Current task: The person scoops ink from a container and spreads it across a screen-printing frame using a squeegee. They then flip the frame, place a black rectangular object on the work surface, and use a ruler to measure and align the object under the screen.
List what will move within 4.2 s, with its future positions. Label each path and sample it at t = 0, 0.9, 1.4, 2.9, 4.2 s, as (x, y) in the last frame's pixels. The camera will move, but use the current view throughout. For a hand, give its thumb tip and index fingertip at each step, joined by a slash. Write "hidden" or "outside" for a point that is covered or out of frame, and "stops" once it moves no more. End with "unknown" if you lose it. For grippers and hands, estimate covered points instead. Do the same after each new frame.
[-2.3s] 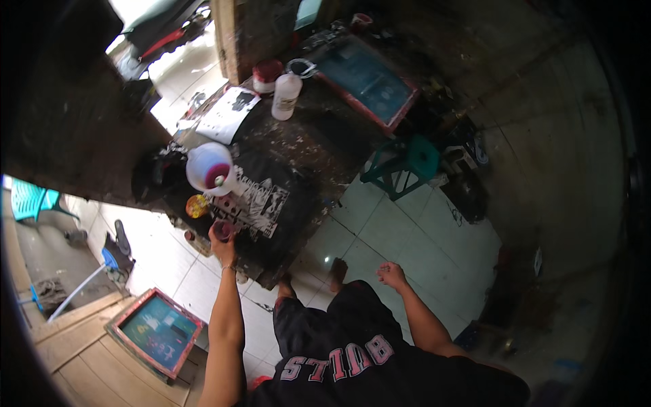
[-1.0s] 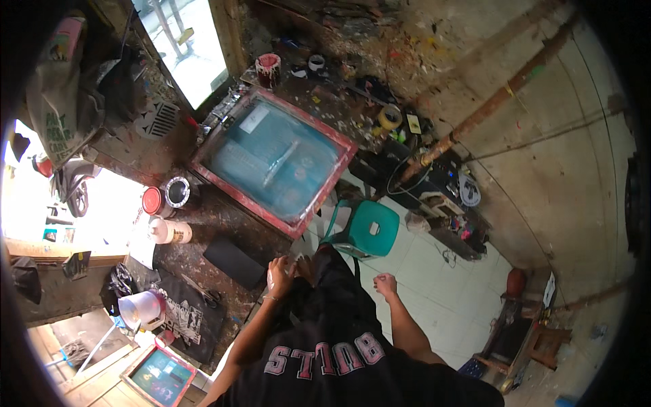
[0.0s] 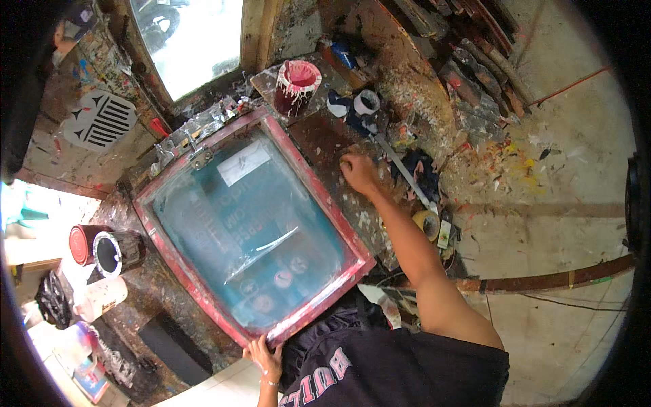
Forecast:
small wooden squeegee: hidden (397, 98) (335, 207) (299, 298) (302, 308)
left hand: (282, 346)/(264, 335) (259, 342)/(246, 335) (267, 337)/(252, 335) (276, 341)/(266, 345) (256, 351)/(261, 351)
right hand: (341, 163)/(341, 158) (410, 104)/(405, 109) (349, 216)/(341, 200) (311, 310)/(300, 297) (354, 274)/(353, 271)

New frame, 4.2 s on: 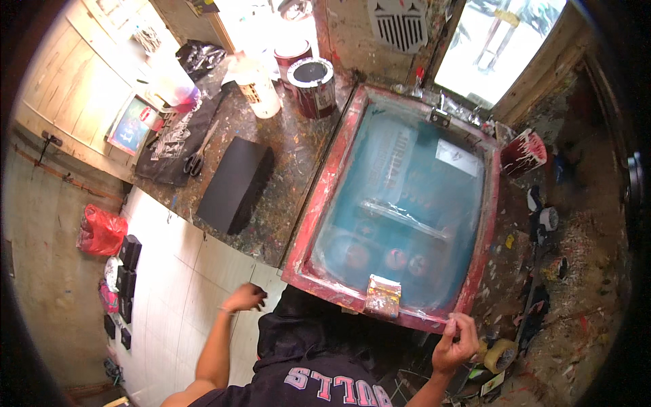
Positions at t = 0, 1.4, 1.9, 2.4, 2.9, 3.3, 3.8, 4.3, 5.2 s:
red can of gray ink: (313, 88) (350, 242) (351, 280) (356, 273) (371, 248) (388, 221) (389, 222) (372, 223) (354, 221)
metal spoon: hidden (357, 274) (379, 308) (364, 291) (390, 266) (429, 228) (410, 217) (454, 206) (447, 219)
left hand: (266, 291)/(266, 296) (357, 280)/(331, 221) (358, 297)/(327, 249) (358, 294)/(333, 239) (362, 269)/(350, 214) (376, 251)/(368, 185) (372, 250)/(373, 188) (354, 252)/(352, 190) (347, 253)/(330, 191)
right hand: (453, 319)/(451, 317) (354, 292)/(368, 265) (373, 310)/(378, 298) (365, 302)/(365, 292) (392, 267)/(395, 258) (419, 230)/(419, 223) (425, 203)/(419, 205) (493, 195)/(487, 194) (476, 214)/(473, 209)

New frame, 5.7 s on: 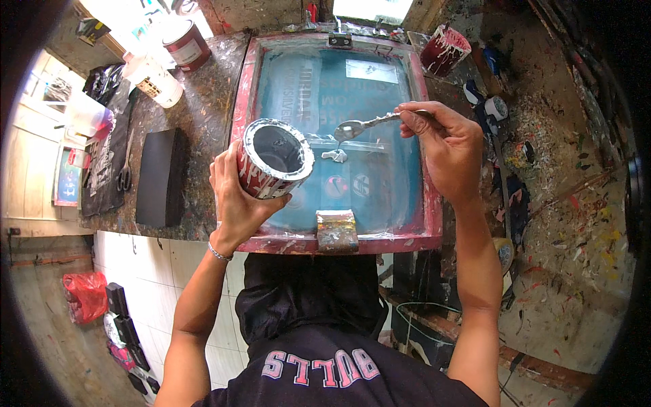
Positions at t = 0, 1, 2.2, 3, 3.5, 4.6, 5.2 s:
red can of gray ink: (275, 159) (311, 155) (304, 157) (277, 160) (273, 154) (475, 91) (478, 96)
metal spoon: (371, 122) (328, 128) (378, 111) (492, 83) stops
left hand: (283, 196)/(243, 140) (298, 194)/(275, 129) (298, 198)/(273, 133) (273, 194)/(263, 142) (259, 190)/(258, 143) (467, 112)/(456, 81) (278, 238)/(271, 210)
right hand: (405, 115)/(400, 106) (341, 112)/(338, 116) (432, 89)/(424, 90) (278, 80)/(277, 75) (387, 127)/(383, 116) (433, 266)/(432, 261) (328, 260)/(328, 226)

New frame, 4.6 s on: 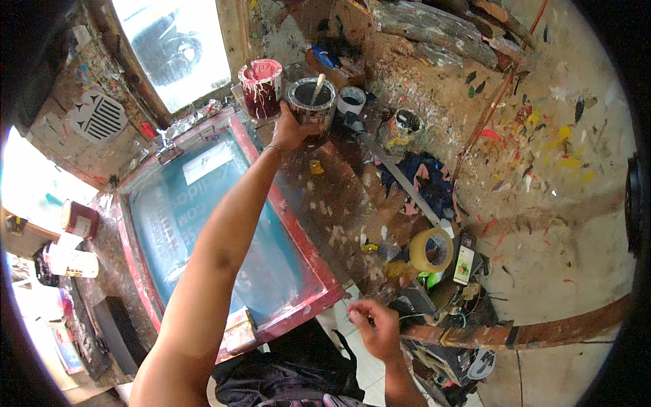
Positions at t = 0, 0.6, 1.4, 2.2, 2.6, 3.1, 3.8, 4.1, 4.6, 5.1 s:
red screen-printing frame with blue mesh: (226, 229) (226, 229) (226, 229) (226, 229) (226, 229) (226, 229) (206, 229) (213, 229) stops
small wooden squeegee: (239, 331) (240, 330) (208, 257) (226, 310) (233, 325) (238, 328) (200, 310) (214, 302) (206, 270) (209, 278)
left hand: (319, 131)/(294, 107) (212, 350)/(195, 332) (231, 356)/(216, 344) (229, 358)/(215, 346) (228, 355)/(214, 344) (227, 356)/(212, 344) (202, 368)/(184, 355) (220, 362)/(202, 350) stops
right hand: (350, 313)/(350, 307) (258, 350)/(238, 327) (219, 251)/(206, 244) (240, 308)/(227, 303) (246, 325)/(235, 318) (250, 331)/(243, 323) (212, 313)/(200, 294) (229, 306)/(216, 294) (222, 268)/(205, 263) (223, 276)/(209, 273)

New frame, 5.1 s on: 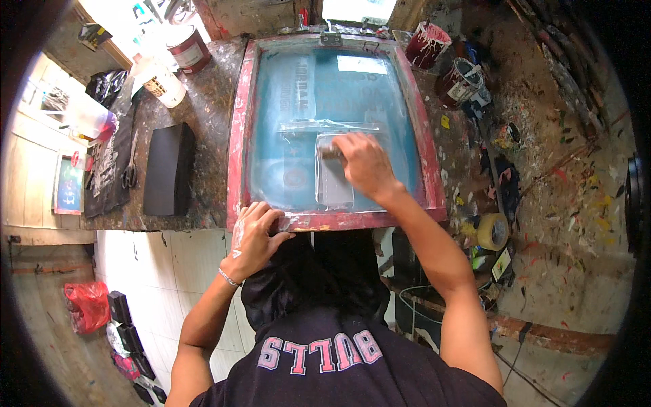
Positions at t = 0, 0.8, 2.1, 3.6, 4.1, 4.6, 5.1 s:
red screen-printing frame with blue mesh: (333, 126) (336, 128) (333, 126) (341, 136) (342, 135) (355, 128) (344, 63)
small wooden squeegee: (332, 151) (340, 162) (336, 188) (511, 133) (510, 129) (516, 133) hidden
left hand: (289, 238)/(281, 217) (287, 236)/(278, 216) (288, 236)/(281, 216) (266, 240)/(261, 219) (252, 244)/(248, 221) (237, 206)/(232, 180) (150, 91)/(151, 74)
right hand: (347, 156)/(336, 146) (352, 169)/(344, 151) (354, 194)/(339, 177) (516, 144)/(513, 144) (517, 133)/(514, 151) (525, 222)/(524, 221) (499, 226)/(500, 223)

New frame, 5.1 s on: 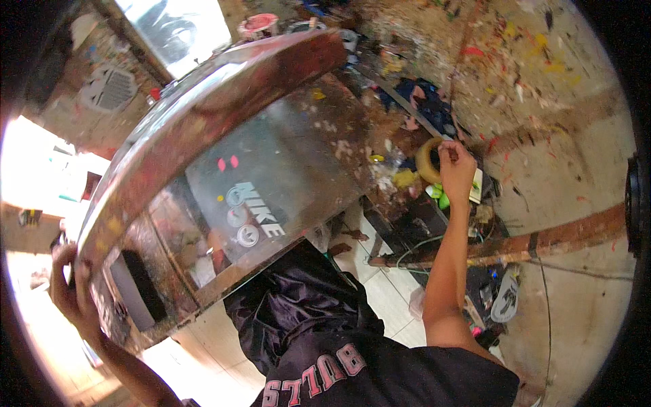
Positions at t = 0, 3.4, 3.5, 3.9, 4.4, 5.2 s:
red screen-printing frame with blue mesh: (188, 122) hidden hidden (114, 55) stops
right hand: (442, 149)/(442, 145) (216, 105)/(213, 93) (209, 112)/(206, 101) (253, 146)/(246, 138) (315, 193)/(311, 184) (326, 212)/(325, 204)

